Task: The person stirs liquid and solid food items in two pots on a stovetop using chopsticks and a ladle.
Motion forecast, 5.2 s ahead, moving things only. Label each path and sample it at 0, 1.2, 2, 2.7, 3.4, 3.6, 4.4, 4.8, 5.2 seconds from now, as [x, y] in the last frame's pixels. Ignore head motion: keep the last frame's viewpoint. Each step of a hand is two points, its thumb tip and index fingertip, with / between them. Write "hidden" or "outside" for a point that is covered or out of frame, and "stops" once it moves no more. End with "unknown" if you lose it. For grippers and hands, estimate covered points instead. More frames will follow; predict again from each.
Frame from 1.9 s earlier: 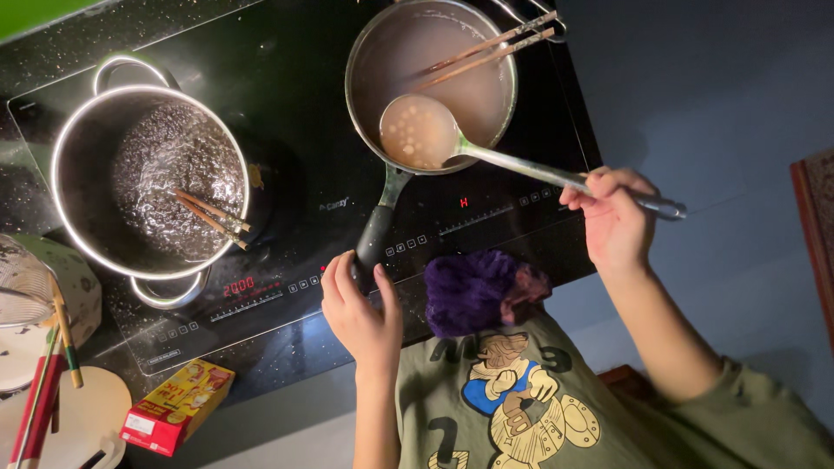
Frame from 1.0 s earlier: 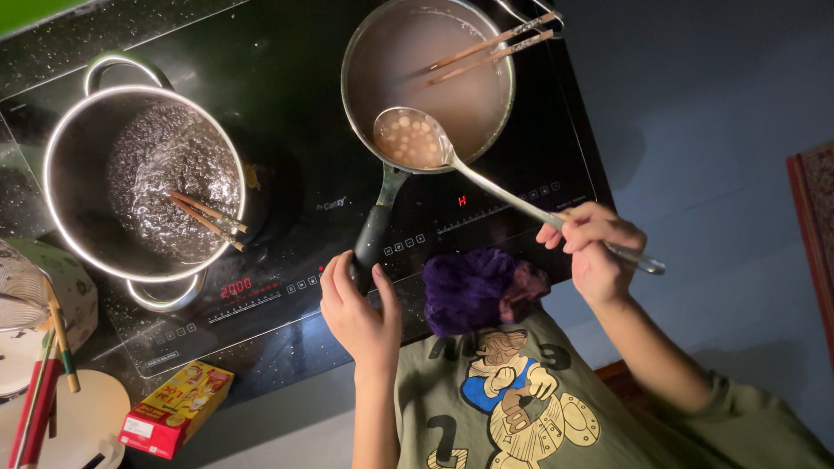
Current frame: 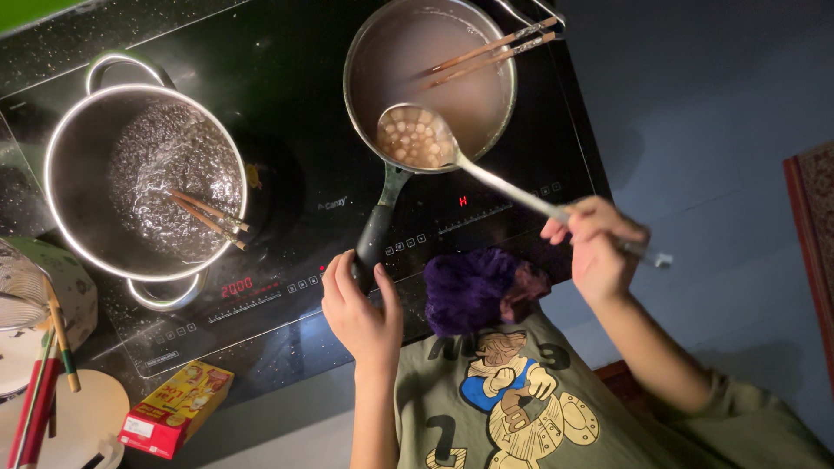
steel ladle: [508, 189] [508, 177] [498, 179] [274, 237] [15, 396] outside [5, 391] stops
pair of brown wooden chopsticks: [210, 218] [210, 218] [210, 218] [210, 218] [210, 218] [210, 218] [210, 218] [210, 219] [133, 235]
left hand: [378, 266]/[349, 250] [376, 268]/[347, 252] [382, 278]/[349, 261] [285, 338]/[264, 329] [259, 358]/[255, 334] [251, 361]/[223, 332] [252, 340]/[243, 336] stops
right hand: [586, 226]/[577, 245] [574, 241]/[562, 260] [540, 251]/[536, 268] [429, 288]/[430, 304] [96, 396]/[72, 415] [71, 409]/[46, 420] [269, 254]/[269, 222] [260, 240]/[259, 219] [143, 252]/[118, 238]

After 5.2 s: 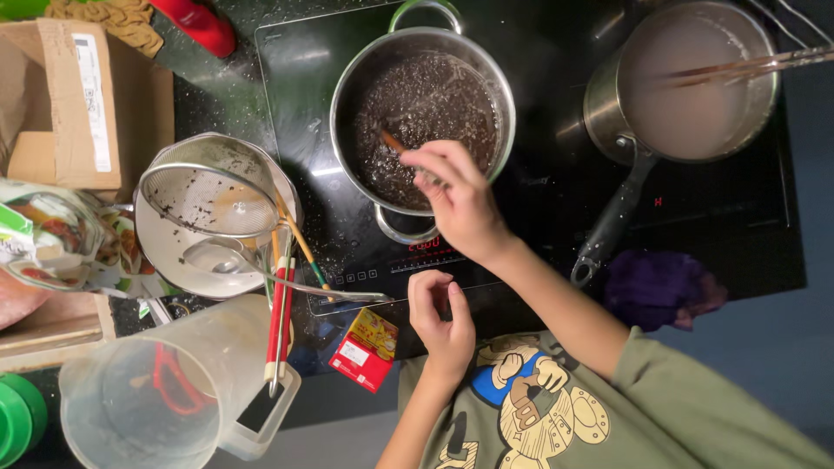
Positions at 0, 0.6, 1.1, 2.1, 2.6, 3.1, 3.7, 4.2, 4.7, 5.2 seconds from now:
pair of brown wooden chopsticks: [410, 159] [507, 146] [452, 184] [486, 159] [483, 130] [464, 177] [507, 149] [467, 191] [527, 163] [485, 152]
left hand: [453, 283]/[449, 279] [454, 276]/[450, 272] [455, 273]/[451, 271] [458, 272]/[456, 268] [457, 275]/[455, 273] [464, 287]/[462, 285] [471, 297]/[469, 294] [486, 291]/[484, 287] [475, 294]/[473, 288] [473, 285]/[471, 279]
right hand: [419, 176]/[410, 156] [524, 148]/[516, 146] [461, 176]/[454, 184] [489, 148]/[485, 157] [487, 136]/[482, 140] [470, 183]/[461, 183] [495, 151]/[491, 158] [474, 204]/[468, 197] [510, 156]/[506, 167] [480, 161]/[478, 159]

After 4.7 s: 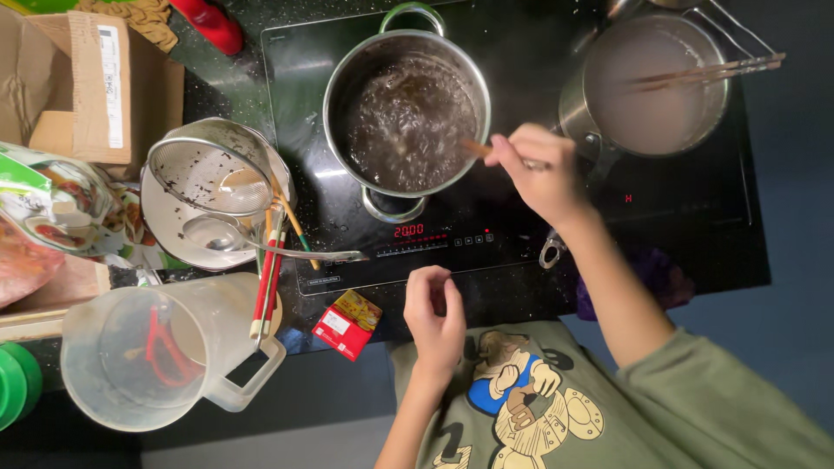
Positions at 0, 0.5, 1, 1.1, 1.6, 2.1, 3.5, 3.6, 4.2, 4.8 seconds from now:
pair of brown wooden chopsticks: [502, 156] [463, 144] [439, 169] [473, 166] [456, 136] [502, 169] [481, 227] [481, 226] [479, 220] [472, 203]
left hand: [451, 281]/[449, 275] [449, 272]/[447, 266] [450, 261]/[446, 254] [444, 264]/[442, 257] [446, 263]/[444, 256] [452, 271]/[450, 264] [449, 354]/[349, 344] [475, 426]/[520, 369] [564, 446]/[580, 336] [534, 377]/[550, 285]
right hand: [485, 149]/[482, 160] [457, 152]/[456, 151] [445, 177]/[437, 170] [474, 158]/[466, 160] [451, 146]/[449, 147] [497, 172]/[495, 160] [491, 259]/[490, 248] [492, 259]/[491, 247] [494, 243]/[493, 232] [492, 216]/[491, 207]

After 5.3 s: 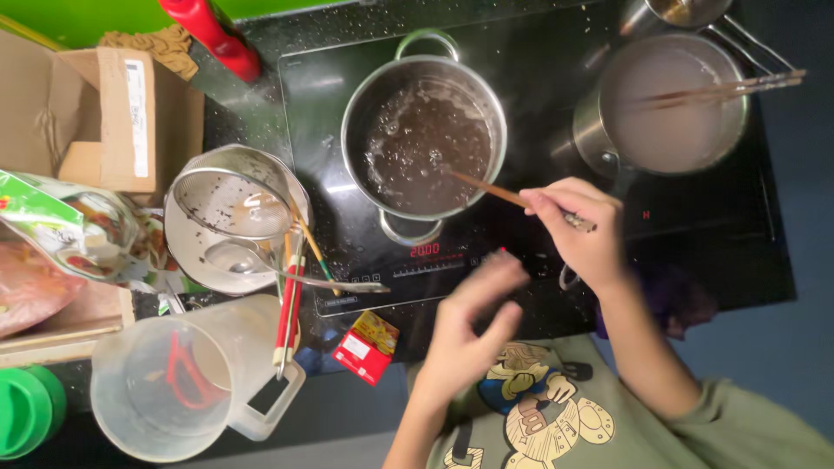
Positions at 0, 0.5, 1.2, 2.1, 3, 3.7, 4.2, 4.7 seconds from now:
pair of brown wooden chopsticks: [517, 199] [465, 124] [505, 153] [472, 135] [525, 160] [493, 197] [478, 189] [464, 214]
left hand: [519, 309]/[525, 275] [513, 315]/[517, 276] [510, 319]/[511, 280] [511, 319]/[510, 282] [503, 311]/[501, 275] [505, 308]/[492, 263] [506, 309]/[501, 274] [487, 287]/[469, 246]
right hand: [533, 196]/[527, 191] [466, 125]/[468, 120] [501, 145]/[502, 152] [468, 145]/[465, 141] [533, 155]/[527, 165] [495, 234]/[496, 207] [495, 236]/[491, 213] [485, 254]/[481, 238]

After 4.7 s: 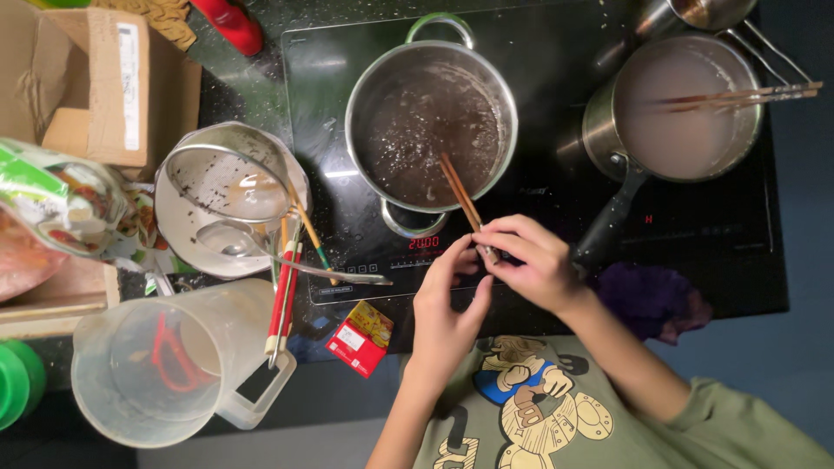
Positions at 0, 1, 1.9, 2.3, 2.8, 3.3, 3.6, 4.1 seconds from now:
steel ladle: [287, 262] [292, 247] [377, 210] [536, 161] [525, 171] [523, 171] [525, 168] [529, 165]
pair of brown wooden chopsticks: [468, 206] [440, 190] [434, 213] [434, 213] [429, 206] [424, 208] stops
left hand: [487, 280]/[471, 238] [451, 249]/[449, 235] [441, 248]/[436, 222] [439, 242]/[440, 225] [428, 246]/[434, 225] [423, 249]/[430, 226] stops
right hand: [486, 248]/[483, 231] [355, 271]/[338, 241] [483, 267]/[479, 276] [610, 210]/[610, 199] [584, 207]/[576, 198] [584, 204]/[576, 195] [593, 203]/[589, 195] [595, 215]/[595, 211]

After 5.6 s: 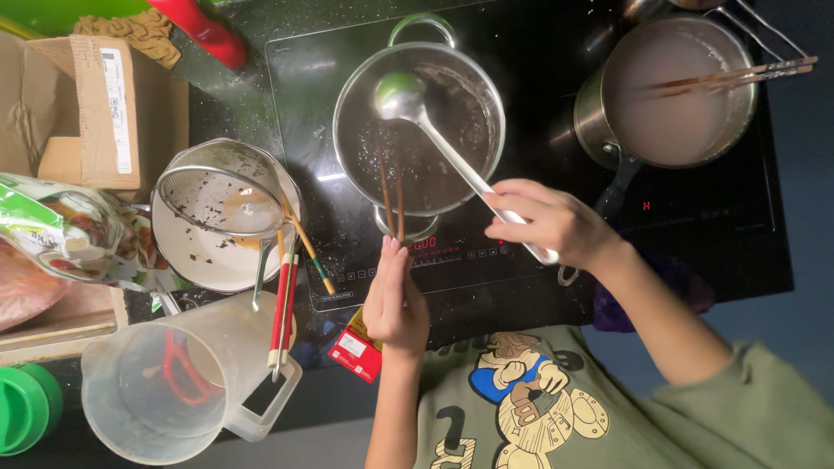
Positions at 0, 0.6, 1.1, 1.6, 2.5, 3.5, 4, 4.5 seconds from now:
steel ladle: [463, 167] [468, 194] [496, 218] [502, 226] [500, 224] [537, 200] [453, 168] [465, 196]
pair of brown wooden chopsticks: [395, 221] [387, 217] [399, 244] [396, 282] [386, 268] [389, 231] [396, 234] [381, 235]
left hand: [395, 259]/[397, 246] [389, 267]/[390, 254] [400, 291]/[398, 282] [395, 325]/[389, 319] [387, 300]/[373, 294] [387, 258]/[376, 246] [393, 261]/[385, 247] [379, 278]/[371, 271]
right hand: [503, 236]/[494, 225] [528, 251]/[500, 243] [548, 265]/[524, 262] [526, 254]/[515, 240] [527, 249]/[518, 230] [589, 242]/[576, 225] [494, 227]/[475, 211] [502, 250]/[487, 234]

